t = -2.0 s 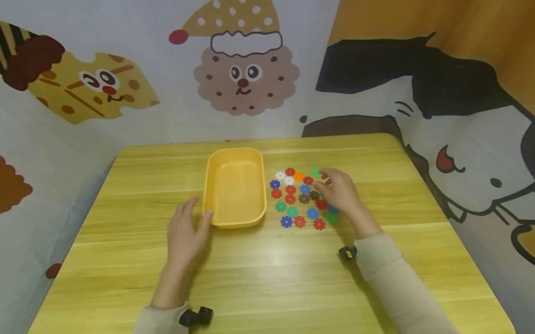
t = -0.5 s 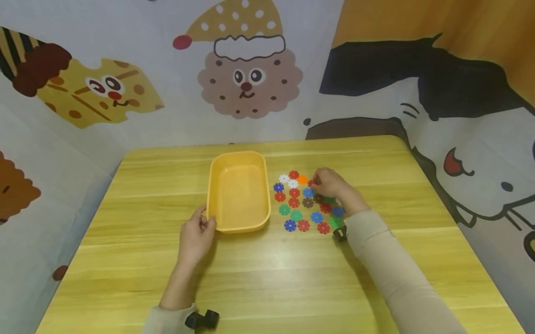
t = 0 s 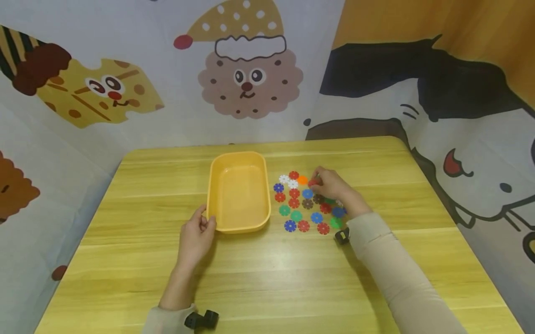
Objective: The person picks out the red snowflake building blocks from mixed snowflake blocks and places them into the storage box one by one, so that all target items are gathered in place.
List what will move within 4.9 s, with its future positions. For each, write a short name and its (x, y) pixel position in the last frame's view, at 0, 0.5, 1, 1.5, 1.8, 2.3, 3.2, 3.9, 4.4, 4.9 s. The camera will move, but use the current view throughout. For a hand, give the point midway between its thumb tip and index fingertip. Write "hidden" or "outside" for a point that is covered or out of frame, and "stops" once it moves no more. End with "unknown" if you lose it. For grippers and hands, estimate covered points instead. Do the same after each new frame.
red snowflake block: (313, 182) (314, 183) (308, 180) (291, 175) (280, 173) (262, 173) (238, 172) (234, 180) stops
right hand: (313, 185) (312, 187) (305, 181) (289, 177) (278, 173) (260, 174) (235, 173) (234, 177) (234, 178) (246, 175)

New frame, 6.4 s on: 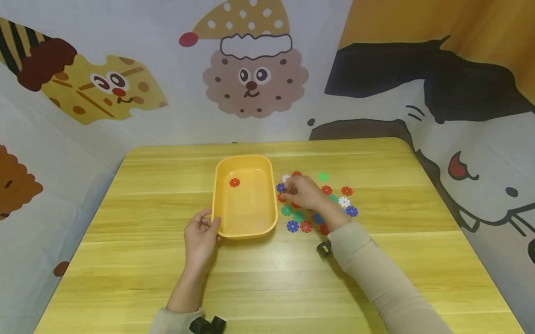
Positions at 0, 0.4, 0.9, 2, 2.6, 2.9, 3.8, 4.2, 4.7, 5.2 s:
red snowflake block: (283, 198) (283, 197) (283, 196) (282, 187) (281, 176) (271, 175) (245, 180) (239, 182) (234, 189) (232, 192)
right hand: (284, 195) (282, 201) (282, 200) (280, 189) (278, 178) (269, 177) (243, 182) (236, 185) (233, 193) (233, 190)

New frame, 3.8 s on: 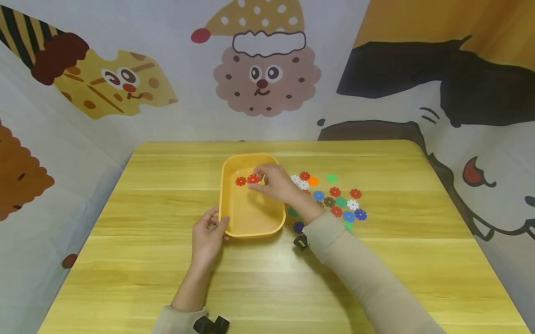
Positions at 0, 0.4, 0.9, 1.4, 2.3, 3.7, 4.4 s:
red snowflake block: (253, 179) (248, 182) (242, 188) stops
right hand: (251, 181) (244, 184) (241, 192) (241, 188) (264, 177) (298, 183) (306, 196)

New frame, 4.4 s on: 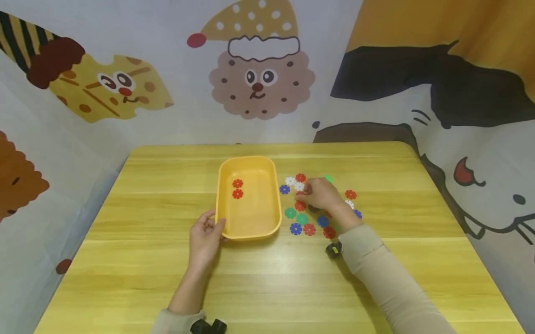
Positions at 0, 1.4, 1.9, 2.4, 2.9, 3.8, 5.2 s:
red snowflake block: (301, 195) (302, 191) (303, 192) (298, 187) (290, 183) (268, 186) (239, 197)
right hand: (302, 197) (303, 195) (301, 198) (296, 189) (288, 184) (266, 189) (237, 202)

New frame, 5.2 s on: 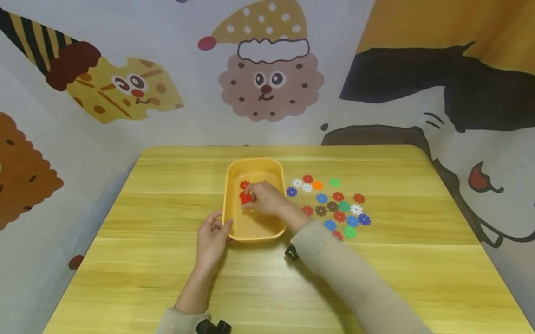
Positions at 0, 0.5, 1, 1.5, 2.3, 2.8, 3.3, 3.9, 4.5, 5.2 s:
red snowflake block: (308, 211) (308, 211) (308, 211) (308, 211) (308, 211) (308, 211) (308, 211) (307, 205) (306, 200) (303, 195)
right hand: (244, 203) (245, 209) (242, 201) (257, 190) (292, 189) (302, 199) (307, 206) (308, 208) (306, 204) (301, 198)

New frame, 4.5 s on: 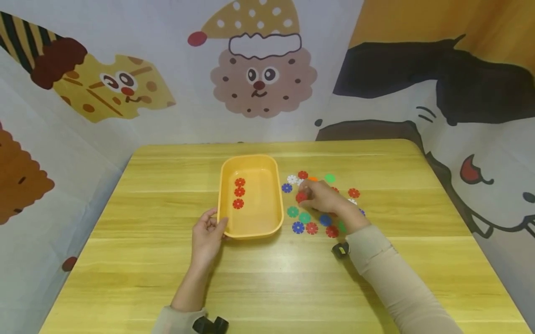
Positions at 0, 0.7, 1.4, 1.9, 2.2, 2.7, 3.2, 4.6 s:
red snowflake block: (301, 197) (297, 192) (281, 186) (269, 191) (262, 193) (251, 195) (242, 201) (237, 216)
right hand: (300, 200) (295, 194) (280, 189) (267, 193) (260, 195) (249, 199) (239, 206) (253, 200)

